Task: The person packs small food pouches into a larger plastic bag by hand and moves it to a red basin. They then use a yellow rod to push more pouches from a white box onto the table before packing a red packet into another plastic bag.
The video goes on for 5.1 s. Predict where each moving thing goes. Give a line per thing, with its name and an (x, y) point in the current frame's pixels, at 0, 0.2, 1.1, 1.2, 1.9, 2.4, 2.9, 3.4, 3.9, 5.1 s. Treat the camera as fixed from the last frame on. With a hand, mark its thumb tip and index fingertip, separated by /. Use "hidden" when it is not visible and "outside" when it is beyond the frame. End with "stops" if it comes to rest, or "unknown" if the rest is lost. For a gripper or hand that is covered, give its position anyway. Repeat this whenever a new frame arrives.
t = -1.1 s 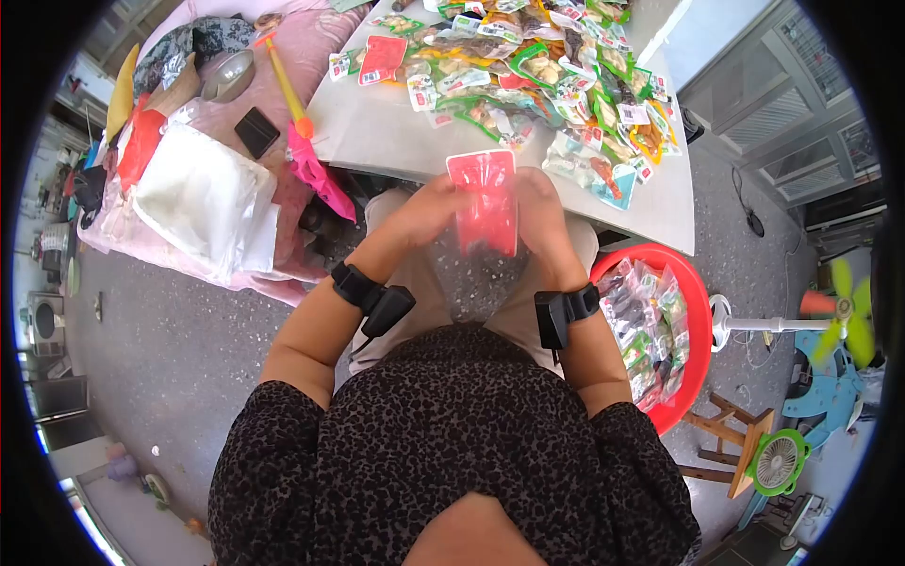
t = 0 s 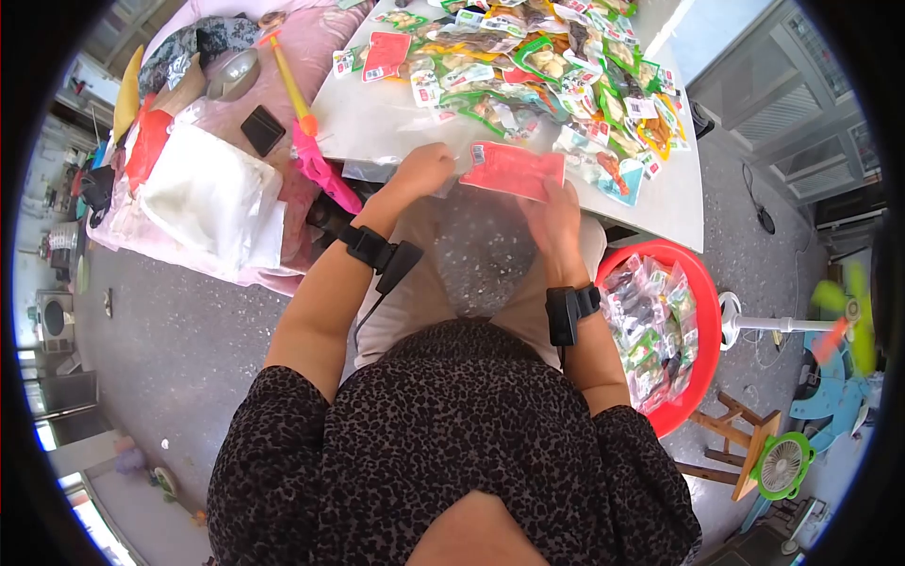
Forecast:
red food packet: (512, 170) (505, 163) (484, 149) (474, 148) (424, 108) (415, 112) stops
red food packet: (519, 76) (519, 76) (519, 76) (519, 76) (519, 76) (519, 76) (544, 97) (533, 89) (501, 122) (506, 204)
clear plastic bag: (410, 160) (415, 144) (424, 150) (425, 148) (412, 116) stops
left hand: (448, 161)/(447, 165) (450, 163)/(446, 165) (444, 165)/(439, 166) (451, 170)/(444, 170) (457, 159)/(451, 156) (501, 96)/(497, 92) (527, 76)/(527, 75) (493, 65)/(491, 68) (471, 134)/(470, 134) (479, 179)/(483, 179)
right hand: (551, 174)/(547, 168) (538, 169)/(535, 162) (510, 162)/(508, 151) (501, 158)/(495, 149) (456, 158)/(456, 155) (501, 149)/(500, 143) (527, 163)/(525, 156) (548, 145)/(546, 139) (549, 148)/(534, 150) (541, 206)/(530, 191)

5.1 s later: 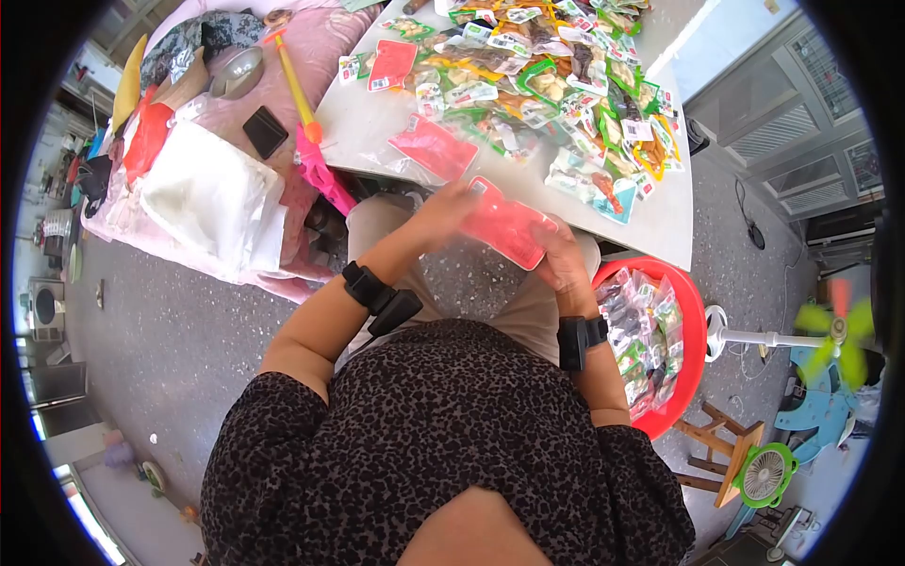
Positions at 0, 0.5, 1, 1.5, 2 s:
red food packet: (434, 147) (434, 147) (423, 149) (406, 161) (374, 140)
red food packet: (505, 224) (513, 193) (496, 184) (435, 158) (402, 136)
clear plastic bag: (426, 151) (426, 153) (422, 153) (410, 161) (383, 142)
left hand: (480, 198)/(484, 197) (460, 194)/(453, 181) (454, 191)/(454, 174) (473, 182)/(472, 165) (452, 159)/(449, 139)
right hand: (538, 227)/(528, 211) (538, 197)/(537, 183) (520, 185)/(508, 171) (465, 168)/(461, 168) (471, 169)/(468, 162)

